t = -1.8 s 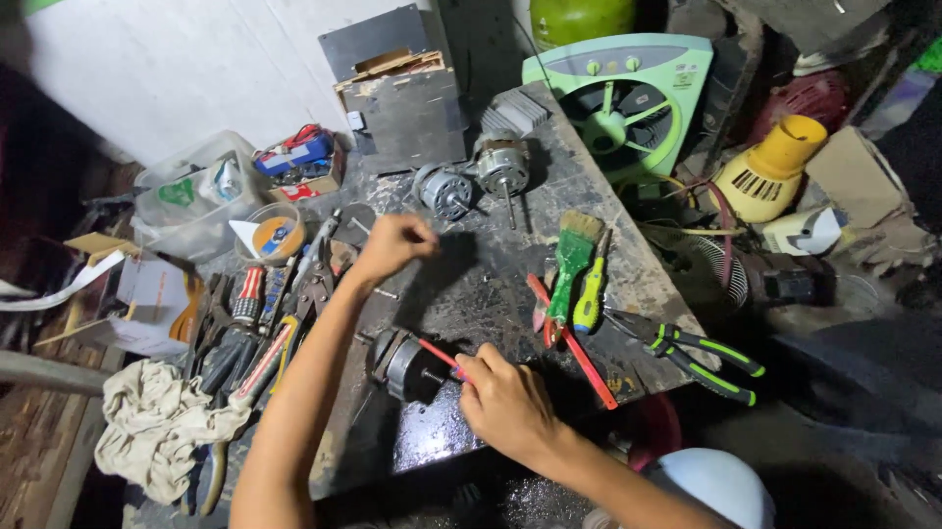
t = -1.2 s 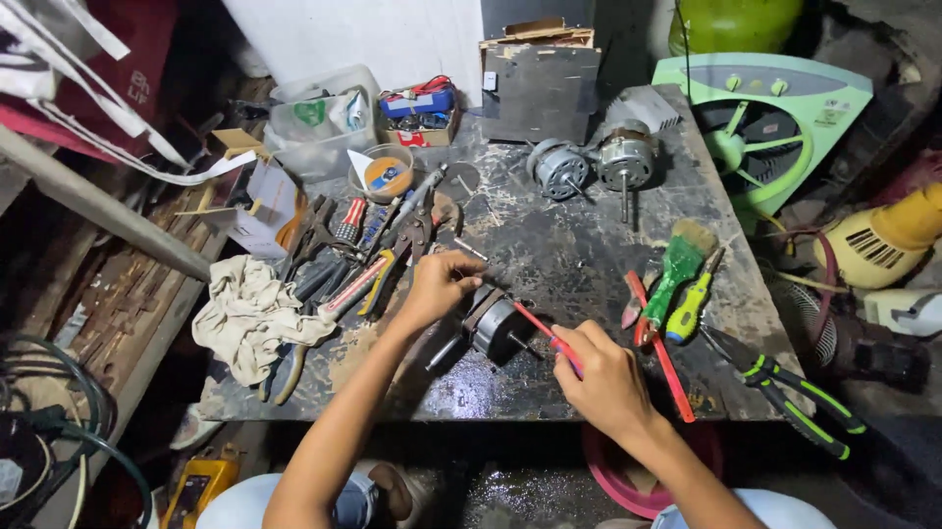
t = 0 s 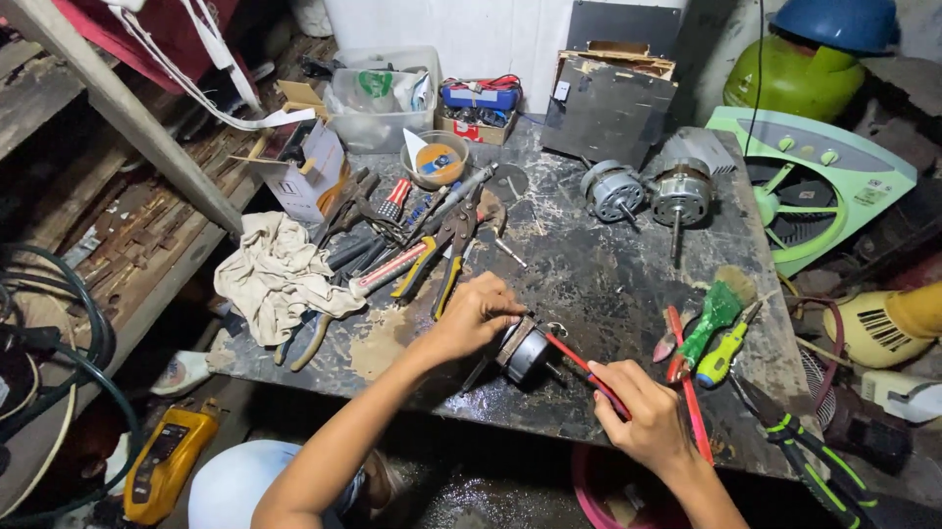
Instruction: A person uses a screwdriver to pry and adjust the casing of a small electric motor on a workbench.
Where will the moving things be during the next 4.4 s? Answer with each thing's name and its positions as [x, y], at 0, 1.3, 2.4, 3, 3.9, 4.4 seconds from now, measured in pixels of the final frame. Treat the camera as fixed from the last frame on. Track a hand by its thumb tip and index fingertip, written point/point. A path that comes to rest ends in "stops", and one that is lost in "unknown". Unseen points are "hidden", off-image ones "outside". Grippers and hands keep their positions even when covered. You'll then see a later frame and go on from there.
left hand: [518, 322]/[521, 317] [516, 311]/[522, 292] [518, 313]/[514, 310] [517, 335]/[519, 312] stops
right hand: [600, 388]/[591, 367] [598, 387]/[591, 366] [598, 379]/[600, 365] [594, 390]/[607, 369] [588, 378]/[591, 372] [580, 388]/[590, 362]

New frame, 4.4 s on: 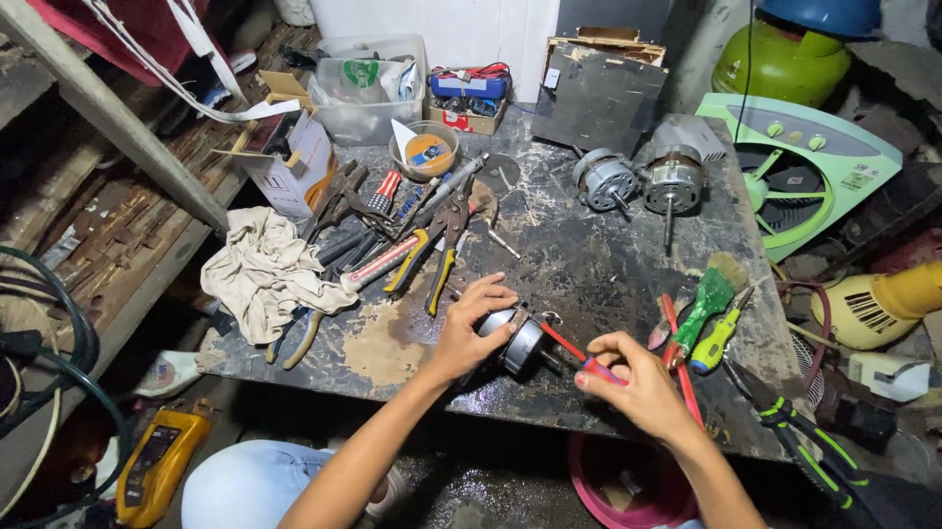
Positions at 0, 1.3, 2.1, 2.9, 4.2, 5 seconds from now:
left hand: [514, 325]/[519, 303] [515, 322]/[515, 309] [512, 308]/[514, 302] stops
right hand: [579, 380]/[588, 354] [595, 367]/[599, 357] [605, 377]/[600, 344] [605, 368]/[594, 363] [598, 384]/[607, 365] [597, 384]/[604, 366]

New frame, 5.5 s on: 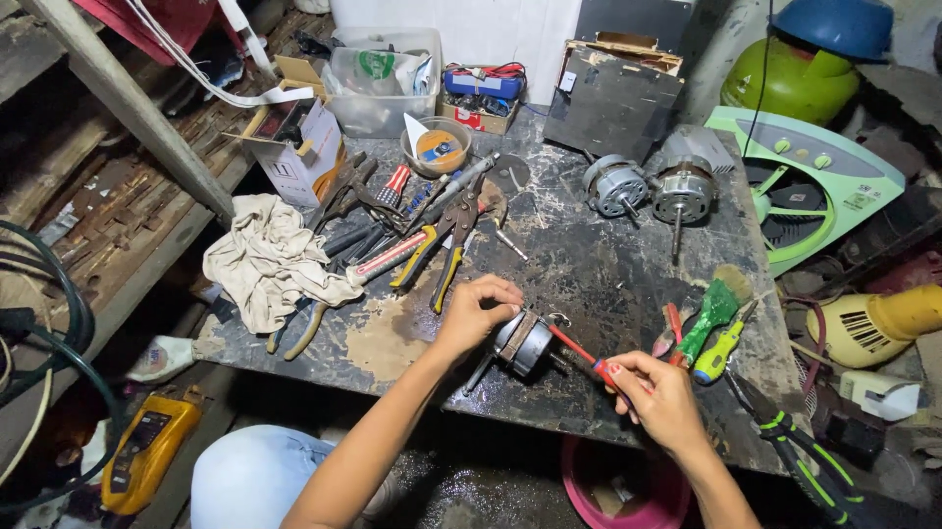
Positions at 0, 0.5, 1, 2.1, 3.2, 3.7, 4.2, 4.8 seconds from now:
right hand: [613, 370]/[602, 371] [603, 374]/[600, 370] [603, 377]/[599, 351] [606, 379]/[615, 356] [606, 377]/[613, 360] [606, 380]/[619, 363] [604, 379]/[616, 361] [612, 368]/[610, 362]

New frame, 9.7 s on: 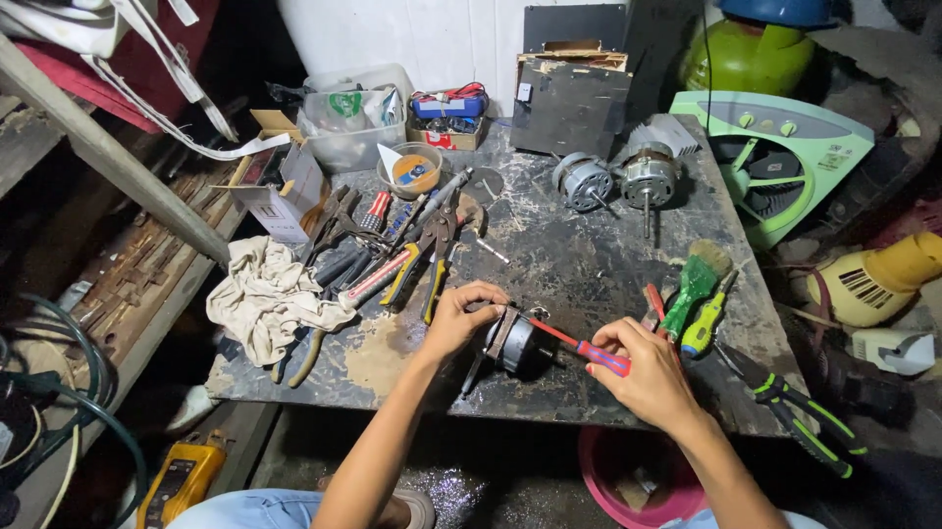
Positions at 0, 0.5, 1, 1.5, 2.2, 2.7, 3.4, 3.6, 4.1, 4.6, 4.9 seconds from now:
left hand: [505, 312]/[507, 306] [506, 311]/[508, 305] [503, 310]/[509, 304] [540, 355]/[503, 307] [533, 345]/[503, 307] [533, 345]/[504, 308] [532, 346]/[503, 312] [533, 346]/[504, 310] [534, 346]/[505, 309] [570, 354]/[579, 335] [578, 347]/[584, 335]
right hand: [593, 366]/[597, 344] [583, 360]/[596, 340] [590, 356]/[596, 340] [614, 350]/[605, 340] [613, 353]/[608, 340] [603, 358]/[601, 341] [611, 357]/[610, 337] [602, 358]/[601, 338] [602, 364]/[602, 347] [605, 361]/[596, 339] [605, 368]/[610, 342]

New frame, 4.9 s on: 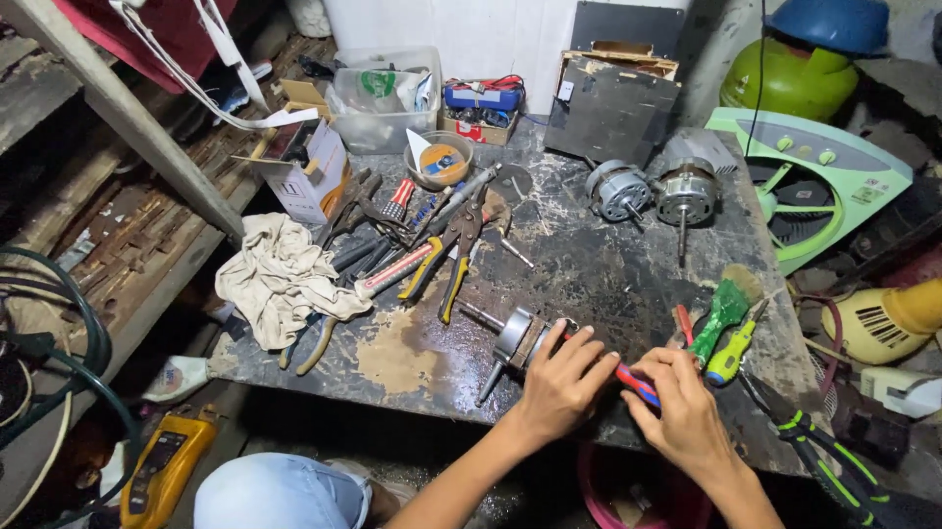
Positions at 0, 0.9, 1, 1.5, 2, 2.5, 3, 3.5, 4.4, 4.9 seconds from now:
red and blue screwdriver: [620, 372] [603, 365] stops
left hand: [608, 369]/[614, 357] [562, 362]/[524, 312] [562, 364]/[524, 312] [563, 365]/[527, 316] [565, 370]/[521, 317] [559, 364]/[528, 323] stops
right hand: [627, 391]/[637, 364] [618, 386]/[626, 373] [617, 388]/[625, 375] [619, 389]/[626, 376] [609, 394]/[622, 371] [611, 390]/[619, 371] [616, 381]/[604, 382] [608, 386]/[623, 377] [622, 384]/[632, 386] [614, 383]/[628, 382]

